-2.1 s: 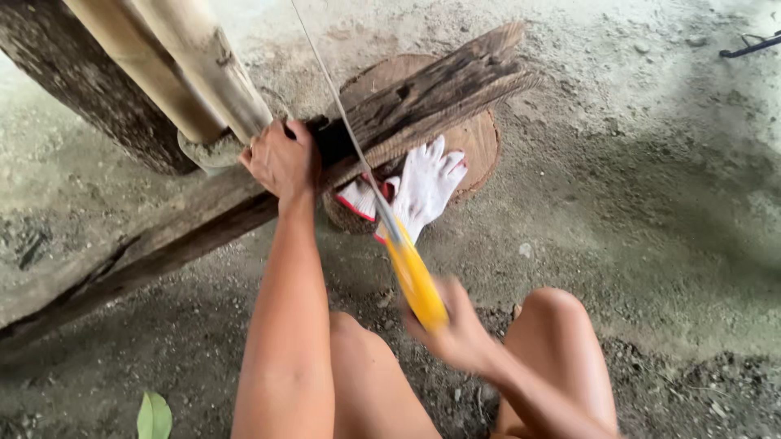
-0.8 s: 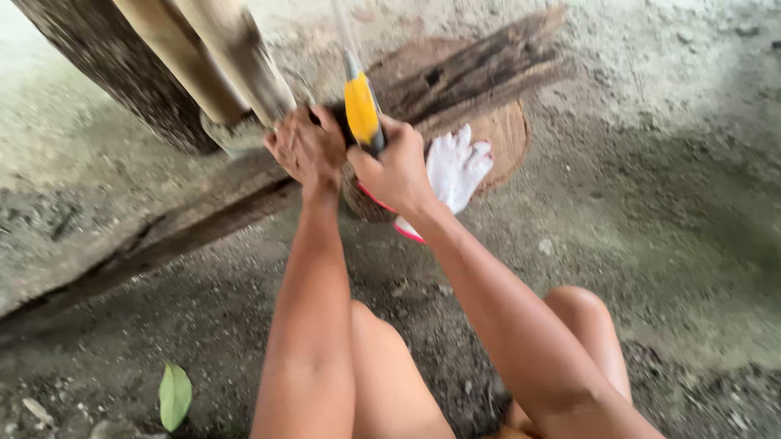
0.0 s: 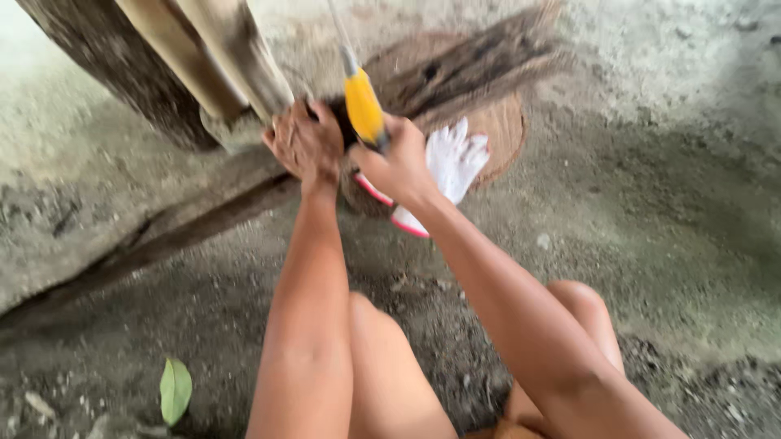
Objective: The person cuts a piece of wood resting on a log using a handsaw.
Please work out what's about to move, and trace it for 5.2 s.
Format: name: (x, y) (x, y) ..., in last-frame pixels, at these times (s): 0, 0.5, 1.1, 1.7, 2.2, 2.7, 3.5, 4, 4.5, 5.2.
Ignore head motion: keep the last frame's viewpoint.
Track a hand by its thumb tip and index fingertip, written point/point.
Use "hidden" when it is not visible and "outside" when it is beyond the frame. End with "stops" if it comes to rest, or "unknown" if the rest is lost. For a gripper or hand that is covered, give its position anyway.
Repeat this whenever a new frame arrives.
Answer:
yellow-handled handsaw: (351, 68) (398, 203) (414, 228) (358, 59) (375, 88) (409, 210) (412, 237) (373, 113) (378, 110) (385, 161)
left hand: (313, 99)/(303, 101) (308, 101)/(307, 111) (313, 101)/(310, 113) (321, 107)/(312, 116) (322, 103)/(315, 113) (309, 101)/(308, 115) (308, 93)/(302, 105) (325, 104)/(319, 113) (326, 106)/(323, 117) (320, 108)/(321, 123)
right hand: (361, 157)/(367, 151) (415, 305)/(422, 306) (439, 344)/(446, 341) (346, 138)/(351, 131) (385, 220)/(384, 207) (417, 330)/(420, 322) (428, 344)/(431, 340) (372, 199)/(379, 196) (382, 202)/(390, 208) (397, 274)/(410, 278)

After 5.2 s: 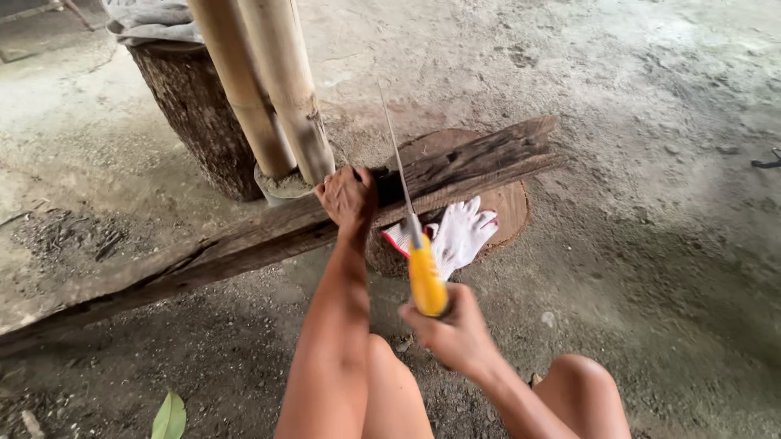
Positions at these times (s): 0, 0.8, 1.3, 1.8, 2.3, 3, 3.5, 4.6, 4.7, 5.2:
yellow-handled handsaw: (410, 215) (411, 215) (393, 149) (440, 297) (413, 212) (399, 171) (396, 156) (446, 307) (446, 305) (418, 217)
left hand: (360, 170)/(358, 183) (360, 167)/(356, 180) (359, 173)/(355, 182) (359, 167)/(351, 169) (361, 170)/(354, 178) (360, 169)/(356, 180) (356, 166)/(350, 171) (360, 163)/(353, 168) (361, 163)/(354, 169) (362, 167)/(357, 178)
right hand: (409, 310)/(420, 315) (413, 309)/(421, 307) (385, 215)/(397, 217) (446, 419)/(464, 392) (418, 316)/(429, 298) (401, 260)/(406, 260) (396, 238)/(403, 240) (458, 422)/(470, 394) (461, 419)/(470, 402) (421, 318)/(431, 302)

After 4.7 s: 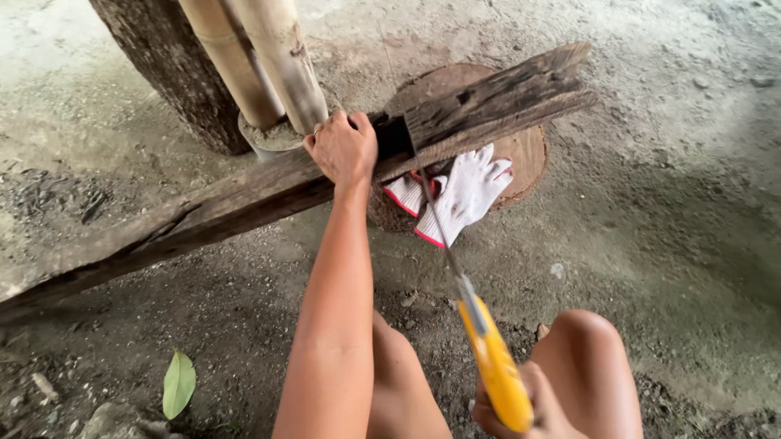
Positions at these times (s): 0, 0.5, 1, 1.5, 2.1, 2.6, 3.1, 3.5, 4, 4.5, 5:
yellow-handled handsaw: (456, 271) (422, 176) (403, 103) (435, 238) (448, 266) (392, 82) (415, 162) (426, 193) (401, 144) (423, 210) (551, 208)
left hand: (353, 114)/(346, 121) (354, 119)/(350, 131) (356, 123)/(350, 132) (347, 113)/(343, 123) (349, 115)/(343, 124) (353, 116)/(349, 128) (350, 117)/(349, 128) (347, 115)/(344, 126) (351, 121)/(346, 130) (358, 126)/(355, 136) (360, 118)/(358, 126)
right hand: (476, 387)/(485, 370) (430, 286)/(440, 269) (392, 201)/(399, 200) (481, 329)/(457, 344) (458, 371)/(462, 355) (383, 175)/(397, 170) (433, 275)/(437, 274) (438, 295)/(446, 273) (391, 266)/(402, 256) (425, 338)/(440, 327) (563, 369)/(586, 353)

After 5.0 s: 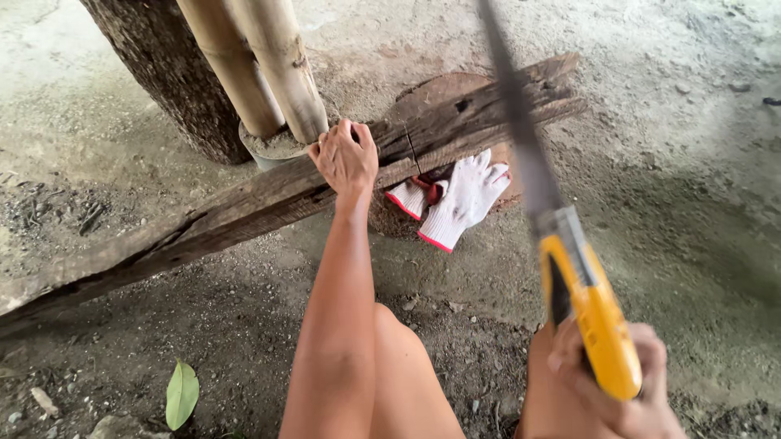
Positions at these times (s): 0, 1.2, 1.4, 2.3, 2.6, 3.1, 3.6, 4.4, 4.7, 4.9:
yellow-handled handsaw: (547, 207) (507, 147) (504, 146) (509, 136) (509, 138) (509, 138) (507, 142) (507, 148) stops
long weathered wooden beam: (303, 189) (305, 164) (309, 160) (314, 144) (293, 148) (292, 151) (329, 156) (332, 146) (325, 145) (319, 140)
left hand: (357, 122)/(355, 130) (355, 96)/(355, 113) (350, 89)/(350, 106) (369, 74)/(370, 84) (360, 97)/(355, 99) (361, 105)/(359, 105) (321, 176)/(326, 130) (314, 173)/(318, 128) (346, 163)/(317, 109) (349, 162)/(319, 108)
right hand: (562, 363)/(584, 346) (483, 220)/(487, 209) (478, 222)/(489, 213) (487, 229)/(499, 223) (488, 230)/(508, 226) (483, 227)/(503, 221) (475, 230)/(490, 225) (469, 232)/(481, 227) (470, 232)/(484, 225) (484, 233)/(491, 225)

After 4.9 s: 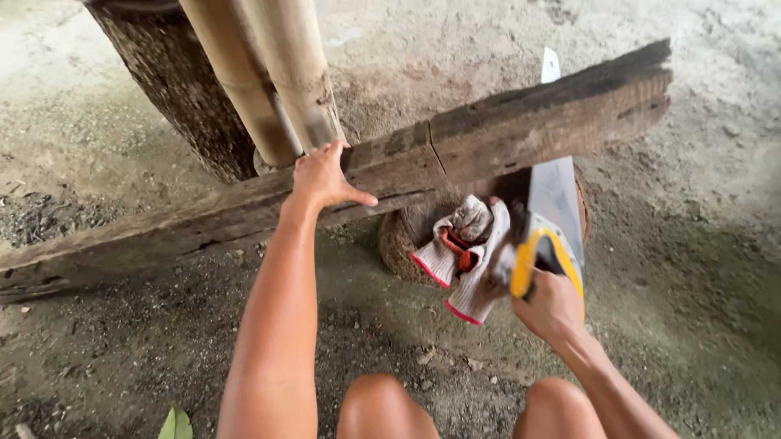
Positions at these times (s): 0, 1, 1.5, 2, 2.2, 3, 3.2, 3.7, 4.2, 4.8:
yellow-handled handsaw: (552, 210) (680, 40) (667, 22) (622, 31) (622, 34) (540, 188) (500, 210) (492, 224) (471, 223) (482, 244)
long weathered wooden beam: (342, 180) (341, 187) (355, 179) (347, 196) (339, 198) (327, 203) (324, 203) (328, 204) (320, 198) (328, 200)
left hand: (373, 208)/(345, 147) (387, 198)/(347, 148) (391, 197)/(348, 152) (398, 199)/(347, 163) (400, 198)/(346, 162) (353, 151)/(342, 154) (349, 153)/(341, 156) (349, 156)/(341, 157) (344, 151)/(339, 165) (346, 149)/(336, 155)
right hand: (516, 297)/(524, 287) (560, 147)/(587, 106) (534, 131)/(561, 83) (536, 126)/(554, 79) (535, 120)/(554, 74) (584, 309)/(580, 293) (566, 338)/(563, 319) (544, 341)/(540, 326) (511, 346)/(521, 320) (509, 391)/(518, 362)

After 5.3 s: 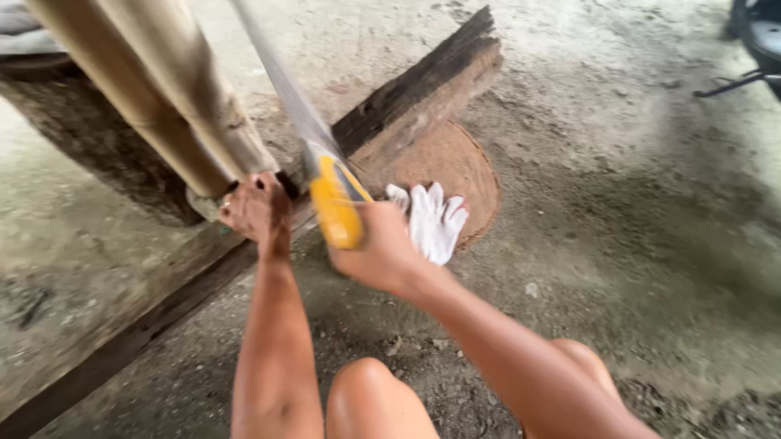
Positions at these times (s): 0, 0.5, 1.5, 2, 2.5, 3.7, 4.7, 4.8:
yellow-handled handsaw: (311, 137) (411, 274) (300, 89) (326, 108) (369, 171) (418, 173) (388, 132) (397, 151)
long weathered wooden beam: (262, 226) (262, 220) (259, 225) (264, 217) (258, 223) (288, 228) (337, 192) (337, 192)
left hand: (265, 174)/(265, 187) (263, 171)/(259, 180) (265, 171)/(269, 187) (264, 166)/(262, 176) (264, 166)/(263, 178) (318, 254)/(267, 226) (466, 216)/(403, 194) (469, 218)/(403, 204)
right hand: (342, 251)/(348, 237) (478, 413)/(473, 402) (304, 158)/(314, 139) (346, 189)/(348, 157) (403, 263)/(398, 233) (476, 271)/(479, 250) (518, 199)/(495, 174) (503, 130)/(490, 122)

